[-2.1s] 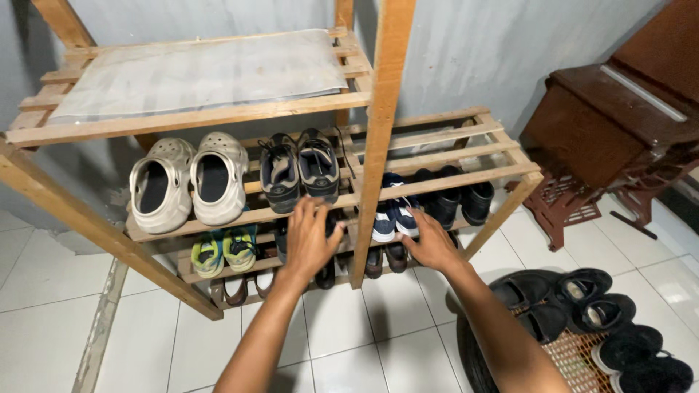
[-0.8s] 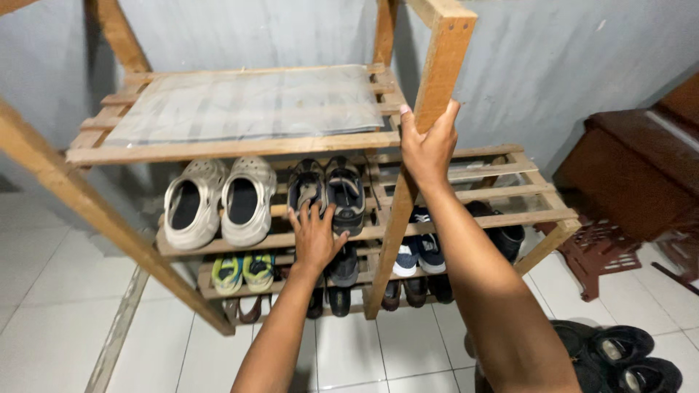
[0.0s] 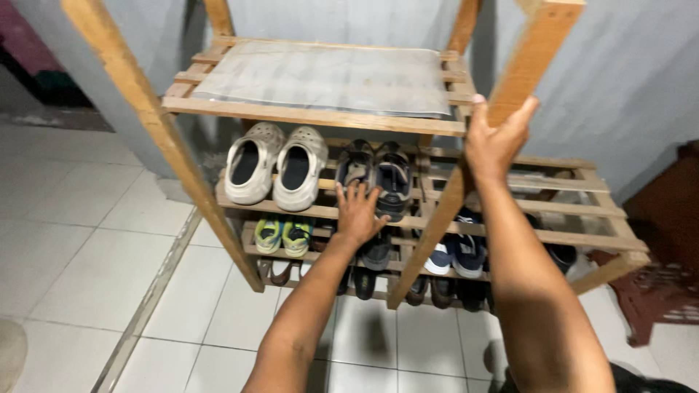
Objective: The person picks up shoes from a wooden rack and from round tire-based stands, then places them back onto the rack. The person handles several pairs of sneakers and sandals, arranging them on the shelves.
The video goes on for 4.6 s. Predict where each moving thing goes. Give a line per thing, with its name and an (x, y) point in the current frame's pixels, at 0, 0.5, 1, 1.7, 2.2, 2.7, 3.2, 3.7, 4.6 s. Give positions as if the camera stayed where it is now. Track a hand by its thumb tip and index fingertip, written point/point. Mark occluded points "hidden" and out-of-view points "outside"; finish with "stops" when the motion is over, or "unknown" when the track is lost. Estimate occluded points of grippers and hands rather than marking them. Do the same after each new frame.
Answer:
gray and black hiking sneaker: (355, 168) (355, 168) (360, 183) (357, 181) (355, 181) (355, 181) (359, 176) stops
gray and black hiking sneaker: (392, 179) (392, 179) (392, 179) (392, 179) (398, 179) (407, 180) stops
left hand: (388, 220)/(379, 189) (363, 189)/(347, 175) (346, 187)/(343, 189) (352, 182)/(341, 177) (403, 220)/(402, 196) (411, 219)/(411, 197) (363, 215)/(355, 189) (364, 208)/(362, 189) (319, 187)/(304, 175)

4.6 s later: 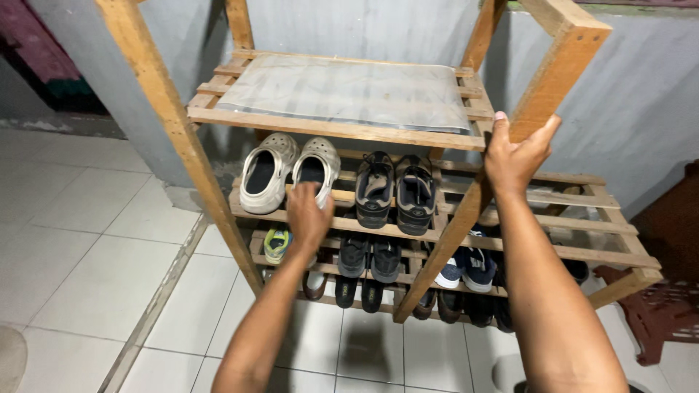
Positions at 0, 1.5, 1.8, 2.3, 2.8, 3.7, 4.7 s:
left hand: (331, 198)/(317, 185) (311, 171)/(290, 167) (309, 184)/(286, 168) (324, 217)/(316, 198) (326, 216)/(318, 198) (289, 200)/(245, 177) (289, 202)/(254, 171)

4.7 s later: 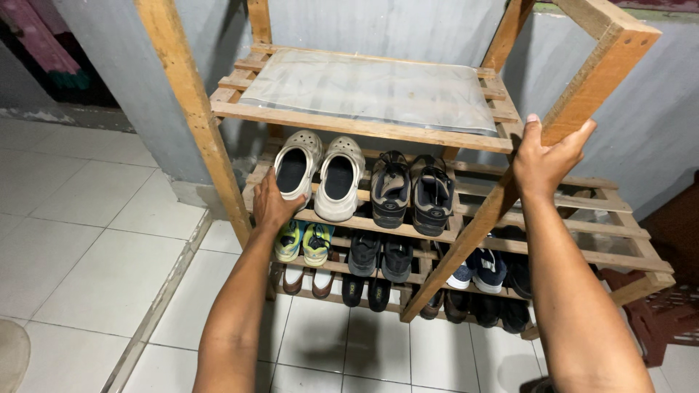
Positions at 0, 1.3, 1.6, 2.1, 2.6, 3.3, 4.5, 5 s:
left hand: (304, 199)/(270, 167) (341, 210)/(330, 194) (341, 211)/(331, 195) (422, 205)/(420, 173) (487, 184)/(470, 131) (484, 175)/(469, 133) (445, 168)/(440, 143) unknown
right hand: (535, 120)/(572, 111) (537, 122)/(571, 115) (538, 122)/(572, 113) (547, 117)/(584, 112) (536, 117)/(573, 109) (564, 226)/(576, 222) outside outside

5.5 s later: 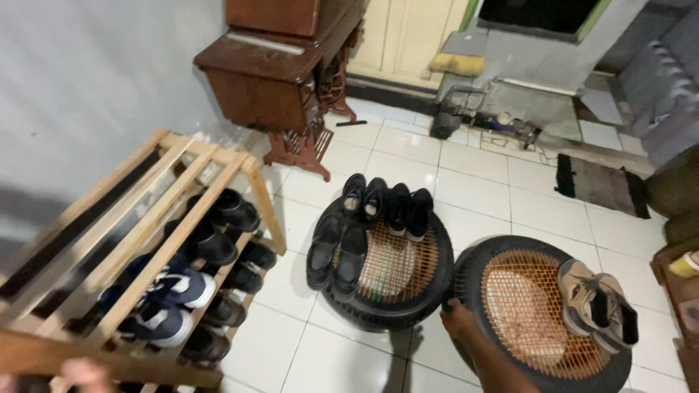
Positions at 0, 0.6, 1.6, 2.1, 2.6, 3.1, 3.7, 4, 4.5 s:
tan lace-up shoe: (579, 297) (579, 297) (579, 297) (579, 297) (579, 297) (579, 297) (579, 297) (572, 291) (538, 275)
left hand: (96, 338)/(51, 339) (395, 332)/(387, 304) (418, 300)/(415, 286) (409, 308)/(406, 309) (404, 310)/(402, 312) (466, 312)/(457, 298) (564, 327)/(579, 310) (554, 319)/(558, 306) (522, 297)/(528, 288)
right hand: (437, 308)/(448, 295) (504, 335)/(526, 325) (491, 322)/(516, 306) (493, 370)/(524, 345) (495, 373)/(524, 345) (497, 375)/(525, 344) (502, 378)/(527, 346) (502, 376)/(528, 340) (502, 376)/(528, 340)

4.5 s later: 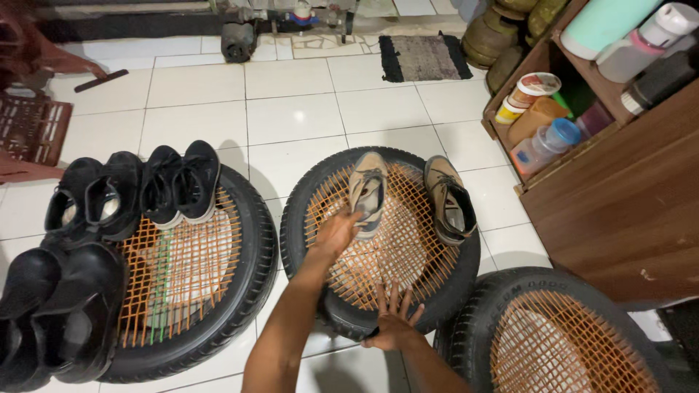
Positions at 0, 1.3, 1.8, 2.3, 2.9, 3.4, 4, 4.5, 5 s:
tan lace-up shoe: (367, 194) (321, 206) (218, 261) (148, 292) stops
tan lace-up shoe: (449, 200) (449, 200) (449, 200) (449, 200) (449, 200) (449, 200) (436, 207) (256, 258) (196, 275)
left hand: (357, 232)/(362, 217) (321, 257)/(319, 242) (212, 330)/(208, 320) (138, 364)/(131, 345) (230, 352)/(201, 308) (233, 351)/(206, 305) (235, 348)/(208, 304) (234, 344)/(195, 307) (217, 337)/(172, 317)
right hand: (363, 349)/(382, 282) (364, 352)/(383, 285) (364, 344)/(383, 283) (362, 341)/(382, 280) (362, 346)/(382, 284) (418, 261)/(430, 250) (426, 248)/(436, 228) (267, 309)/(278, 303) (195, 356)/(187, 328)

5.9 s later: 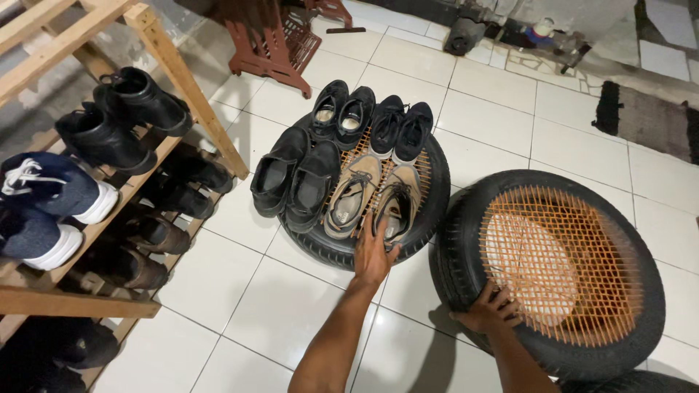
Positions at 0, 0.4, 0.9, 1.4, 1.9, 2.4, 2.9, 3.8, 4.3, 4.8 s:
dark sneaker with white sole: (384, 127) (384, 127) (384, 127) (384, 127) (384, 127) (384, 127) (384, 127) (399, 100) (389, 120) (356, 171)
left hand: (398, 248)/(385, 216) (383, 247)/(374, 234) (383, 249)/(369, 230) (351, 242)/(345, 218) (325, 228)/(317, 215) (348, 197)/(341, 183) (383, 171)/(382, 151) (389, 130)/(391, 119) (376, 156)/(376, 145) (340, 208)/(341, 199)
right hand: (451, 314)/(494, 279) (450, 314)/(495, 277) (450, 316)/(494, 280) (449, 316)/(495, 281) (449, 314)/(495, 277) (452, 311)/(499, 275) (448, 308)/(493, 278) (450, 310)/(497, 278) (451, 307)/(501, 275) (402, 215)/(400, 223)

